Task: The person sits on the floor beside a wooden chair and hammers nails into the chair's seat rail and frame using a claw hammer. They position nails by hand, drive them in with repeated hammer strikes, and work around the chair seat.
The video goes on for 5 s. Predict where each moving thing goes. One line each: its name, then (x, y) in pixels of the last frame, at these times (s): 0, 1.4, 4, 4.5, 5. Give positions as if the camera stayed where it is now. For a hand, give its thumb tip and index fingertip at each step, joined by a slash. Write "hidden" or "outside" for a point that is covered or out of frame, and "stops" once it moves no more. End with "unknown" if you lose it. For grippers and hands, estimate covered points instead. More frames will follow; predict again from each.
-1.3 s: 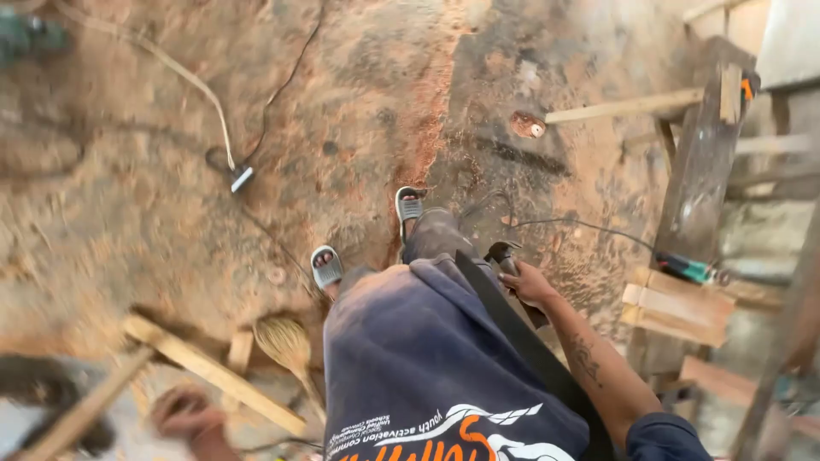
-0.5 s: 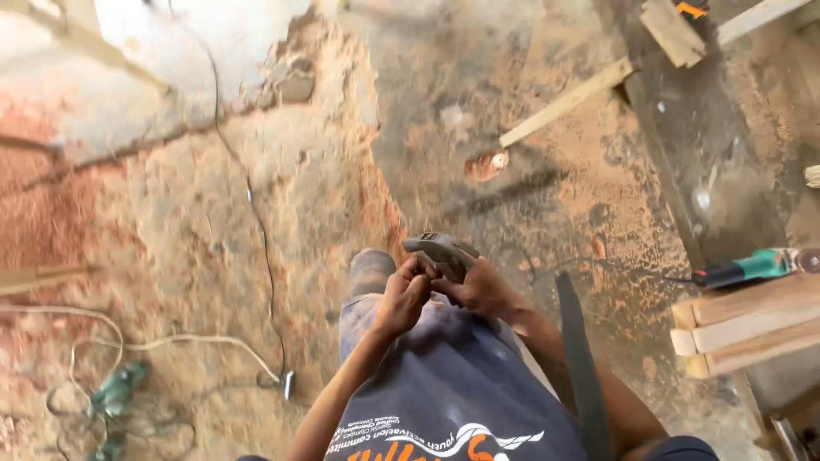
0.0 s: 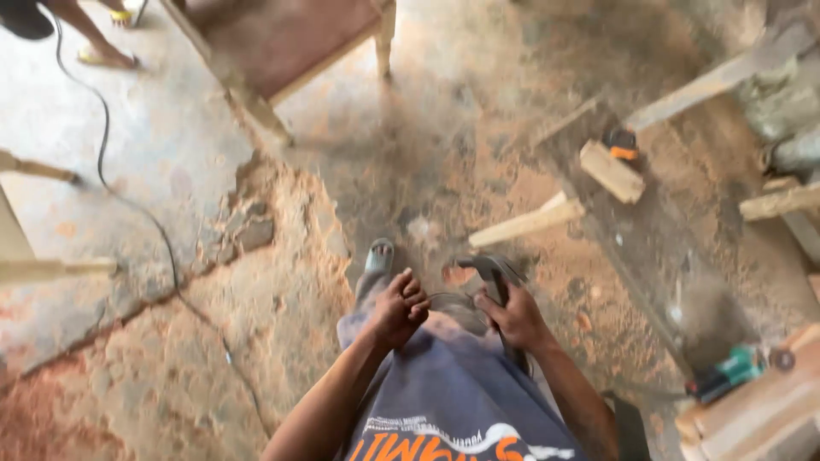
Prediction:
claw hammer: (497, 289) outside hidden hidden outside
left hand: (405, 267)/(405, 292) outside outside outside outside
right hand: (477, 299)/(480, 293) outside unknown

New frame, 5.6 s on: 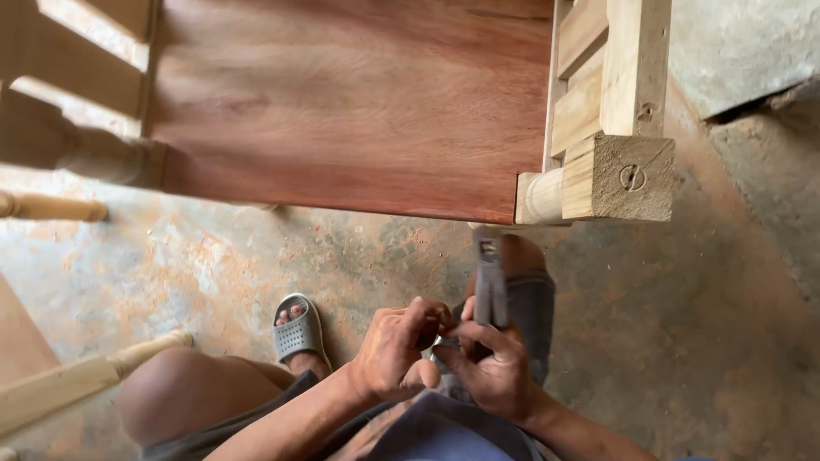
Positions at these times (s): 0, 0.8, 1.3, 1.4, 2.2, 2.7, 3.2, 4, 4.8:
claw hammer: (489, 292) (488, 301) (524, 356) (519, 359) (542, 279) (541, 246) (549, 244) (541, 243) (511, 237)
small steel nail: hidden (445, 348) hidden hidden hidden hidden hidden (482, 211) (478, 210)
left hand: (443, 401)/(451, 322) (446, 357)/(433, 310) (462, 233)/(465, 228) (471, 216)/(473, 211) (481, 204)/(480, 199) (484, 214)/(483, 202) (483, 211)/(483, 201) (481, 209)/(480, 203) (455, 165)/(462, 165)
right hand: (442, 353)/(450, 339) (452, 348)/(459, 342) (489, 382)/(539, 330) (492, 386)/(531, 334) (510, 326)/(522, 316) (510, 288)/(528, 279) (511, 289)/(534, 274) (507, 290)/(528, 281) (495, 282)/(514, 275)

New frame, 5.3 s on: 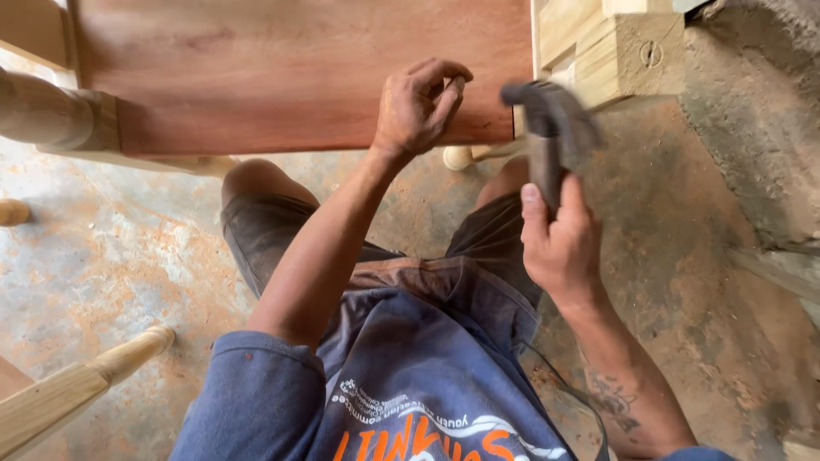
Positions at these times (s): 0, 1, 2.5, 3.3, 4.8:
claw hammer: (545, 143) (617, 185) (533, 148) (558, 160) (392, 261)
left hand: (457, 74)/(464, 72) (456, 78)/(462, 75) (453, 80)/(458, 73) (449, 87)/(452, 87) (399, 297)/(403, 271)
right hand: (522, 188)/(537, 176) (548, 202)/(555, 188) (507, 186)/(525, 181) (515, 188)/(529, 186) (389, 299)/(393, 277)

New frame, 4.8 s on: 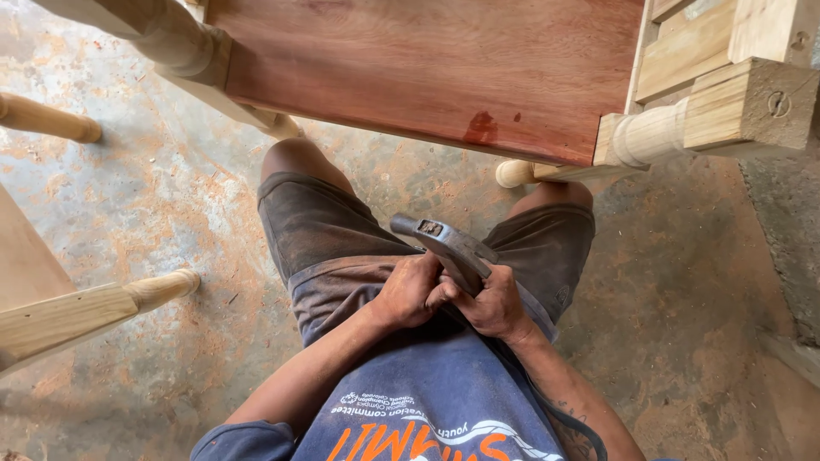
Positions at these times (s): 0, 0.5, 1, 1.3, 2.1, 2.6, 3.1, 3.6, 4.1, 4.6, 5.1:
claw hammer: (451, 254) (489, 218) (454, 225) (440, 224) (444, 228) (443, 229) (440, 227) (456, 212) (457, 198) (509, 173) (504, 157)
left hand: (456, 288)/(457, 267) (437, 265)/(436, 256) (404, 228)/(413, 231) (402, 227)/(409, 230) (395, 223)/(404, 225) (398, 223)/(409, 210) (383, 220)/(404, 220) (392, 217)/(400, 210) (432, 219)/(430, 212) (428, 101)/(426, 96) (420, 105)/(419, 102)
right hand: (442, 290)/(446, 270) (453, 256)/(453, 255) (422, 266)/(434, 253) (428, 254)/(436, 245) (429, 255)/(434, 241) (429, 261)/(434, 251) (424, 259)/(433, 244) (437, 250)/(442, 252) (440, 231)/(456, 224) (483, 213)/(482, 217) (483, 198)/(480, 204)

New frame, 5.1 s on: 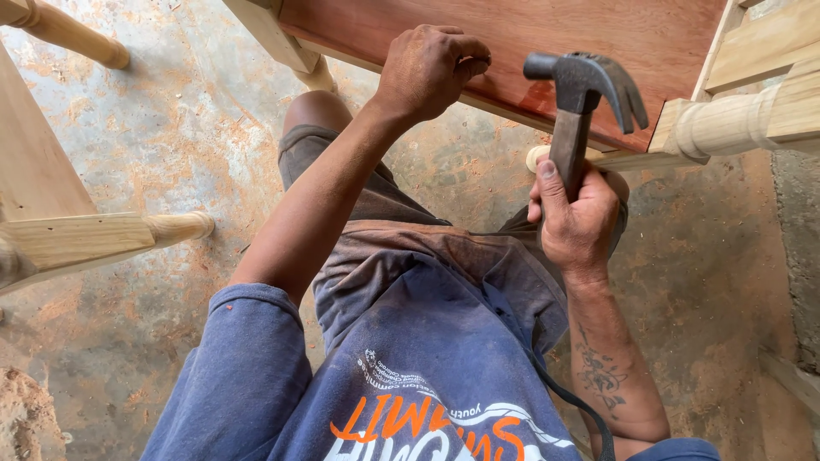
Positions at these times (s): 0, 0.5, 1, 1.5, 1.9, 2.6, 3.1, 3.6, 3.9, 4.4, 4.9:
claw hammer: (573, 122) (575, 74) (553, 82) (575, 68) (610, 43) (574, 57) (682, 32) outside outside (518, 49) (538, 78)
left hand: (485, 59)/(483, 56) (491, 63)/(491, 62) (491, 61)/(488, 66) (493, 62)/(492, 65) (491, 63)/(489, 71) (491, 66)/(492, 65) (437, 120)/(417, 146) (426, 113)/(421, 135) (429, 113)/(420, 137) stops
right hand: (543, 163)/(536, 170) (547, 123)/(547, 127) (537, 126)/(552, 138) (554, 122)/(573, 125) (572, 103)/(591, 106) (554, 111)/(567, 119) (601, 91)/(605, 98) (672, 21)/(677, 32) outside (575, 29)/(539, 17) (558, 98)/(578, 89)

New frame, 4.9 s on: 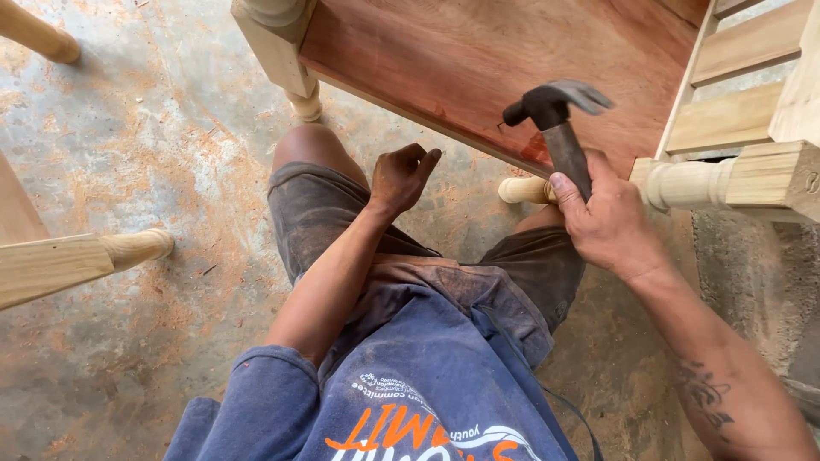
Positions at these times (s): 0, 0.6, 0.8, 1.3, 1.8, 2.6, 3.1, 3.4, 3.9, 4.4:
claw hammer: (559, 138) (582, 129) (731, 143) (708, 131) (628, 142) (583, 29) (543, 17) (563, 48) (549, 53) (586, 64)
left hand: (437, 152)/(425, 168) (431, 149)/(418, 164) (431, 149)/(416, 166) (431, 148)/(417, 164) (430, 149)/(416, 165) (431, 150)/(419, 167) (426, 143)/(416, 161) stops
right hand: (578, 159)/(591, 151) (567, 177)/(586, 170) (642, 169)/(660, 150) (634, 172)/(645, 154) (592, 178)/(600, 168) (601, 59)/(599, 20) (590, 53)/(586, 53) (599, 87)/(602, 94) (608, 96)/(582, 74) (582, 118)/(600, 107)

